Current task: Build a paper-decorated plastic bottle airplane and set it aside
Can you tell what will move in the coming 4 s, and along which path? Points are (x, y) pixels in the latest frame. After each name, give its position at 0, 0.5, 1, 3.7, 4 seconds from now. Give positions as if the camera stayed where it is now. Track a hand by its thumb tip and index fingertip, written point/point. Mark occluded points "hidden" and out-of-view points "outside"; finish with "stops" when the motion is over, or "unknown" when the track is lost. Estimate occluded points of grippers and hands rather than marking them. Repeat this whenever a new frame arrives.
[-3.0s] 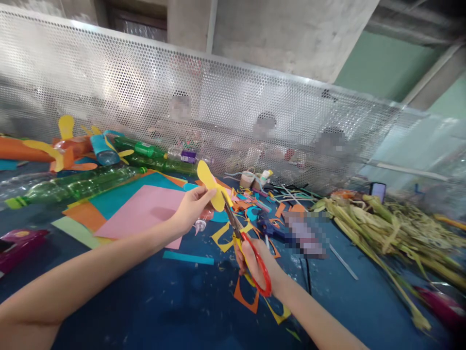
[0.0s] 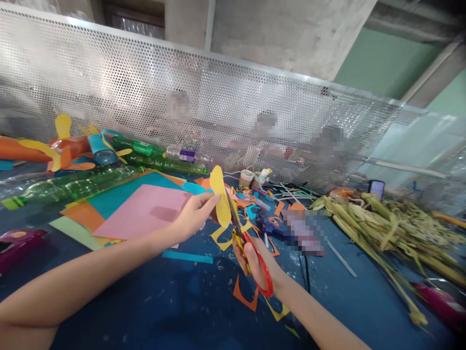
yellow paper propeller: (221, 195) (220, 195) (221, 195) (226, 206) (227, 206)
left hand: (223, 195)/(224, 210) (223, 195)/(225, 211) (222, 195)/(223, 211) (230, 207)/(227, 215) (231, 208)/(227, 220)

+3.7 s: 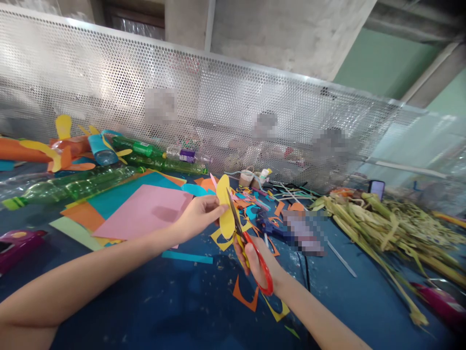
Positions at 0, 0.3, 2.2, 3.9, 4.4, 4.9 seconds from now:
yellow paper propeller: (226, 206) (227, 206) (224, 205) (224, 204) (227, 212) (239, 279)
red and yellow scissors: hidden (246, 247) hidden (244, 243) (244, 238) (242, 225)
left hand: (229, 207)/(227, 215) (231, 208)/(227, 220) (226, 205)/(225, 212) (227, 204)/(224, 213) (230, 215)/(231, 217) (240, 273)/(239, 270)

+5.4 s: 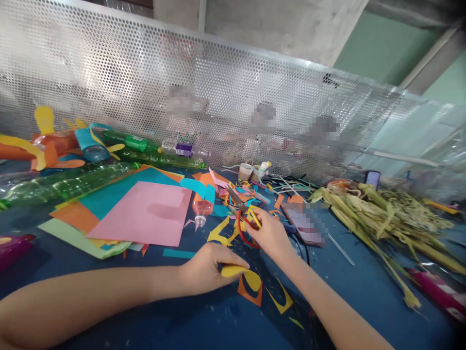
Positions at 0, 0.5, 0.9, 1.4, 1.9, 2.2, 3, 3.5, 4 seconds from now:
yellow paper propeller: (242, 274) (241, 267) (245, 261) (238, 242) (236, 232) (231, 234) (224, 239) stops
red and yellow scissors: (244, 214) (240, 197) (236, 196) stops
blue hot glue gun: (282, 225) (282, 225) (282, 225) (270, 219) (292, 208) (287, 208) (253, 227) stops
left hand: (243, 274)/(252, 270) (245, 275)/(256, 262) (236, 260)/(253, 260) (231, 247)/(247, 248) (226, 245)/(236, 241) (225, 260)/(232, 245) (225, 260)/(228, 251) stops
right hand: (248, 222)/(251, 212) (242, 195)/(248, 190) (251, 193)/(246, 192) (277, 227)/(272, 217) (269, 210)/(270, 215) (268, 209)/(265, 219) (247, 242)/(252, 253) stops

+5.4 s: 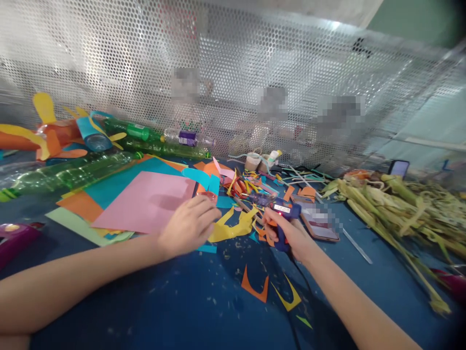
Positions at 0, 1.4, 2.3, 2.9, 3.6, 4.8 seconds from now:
blue hot glue gun: (280, 210) (254, 243) (236, 253) (238, 253) (243, 251) (237, 254)
left hand: (212, 218)/(219, 219) (211, 216)/(218, 204) stops
right hand: (267, 209)/(266, 222) (239, 242)/(243, 245) (239, 251)/(238, 254) (240, 251)/(239, 254) (246, 247)/(240, 247) (239, 251)/(238, 253)

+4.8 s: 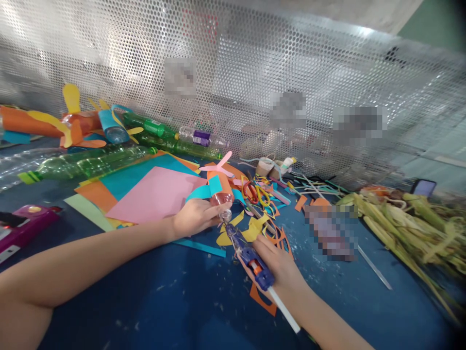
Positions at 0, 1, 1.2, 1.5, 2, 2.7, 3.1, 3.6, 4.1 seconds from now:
yellow paper propeller: (234, 237) (234, 237) (234, 237) (234, 237) (241, 237) (234, 258) (235, 241) (234, 238) (233, 238)
blue hot glue gun: (253, 262) (259, 260) (270, 250) (285, 221) (295, 236) stops
paper-decorated bottle airplane: (220, 187) (219, 186) (219, 186) (221, 186) (225, 188) (230, 196) stops
left hand: (222, 219)/(230, 205) (223, 217)/(229, 203) (223, 217)/(229, 204) (222, 217)/(229, 202) (221, 216)/(231, 205) (225, 227)/(238, 218) (223, 227)/(239, 221) (225, 230)/(241, 221) (223, 226)/(238, 220)
right hand: (250, 259)/(249, 261) (256, 257)/(256, 262) (264, 247)/(265, 248) (295, 233)/(288, 220) (261, 240)/(256, 227) (245, 255)/(242, 255) (242, 243)/(242, 245) (243, 240)/(244, 243) (243, 239)/(245, 245)

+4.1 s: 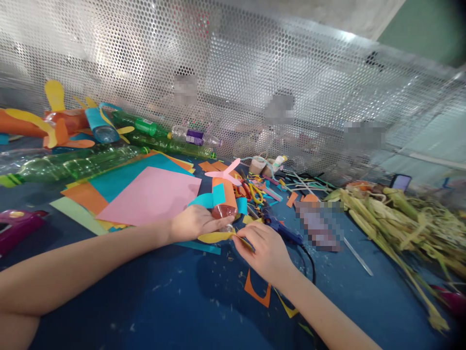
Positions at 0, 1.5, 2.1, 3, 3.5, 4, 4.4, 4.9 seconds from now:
yellow paper propeller: (227, 235) (225, 229) (229, 230) (231, 227) (230, 230) (237, 236) (241, 240) (230, 215)
paper-decorated bottle airplane: (224, 196) (224, 194) (227, 195) (227, 194) (239, 184) (257, 192) (262, 198) (261, 194)
left hand: (218, 224)/(232, 218) (215, 225)/(232, 212) (223, 236)/(233, 216) (226, 231)/(234, 213) (221, 244)/(234, 215) (207, 252)/(240, 228) (210, 222)/(237, 211) (226, 206)/(227, 190)
right hand: (237, 236)/(239, 241) (227, 237)/(232, 230) (233, 230)/(235, 230) (233, 231)/(237, 227) (248, 215)/(237, 218) unknown

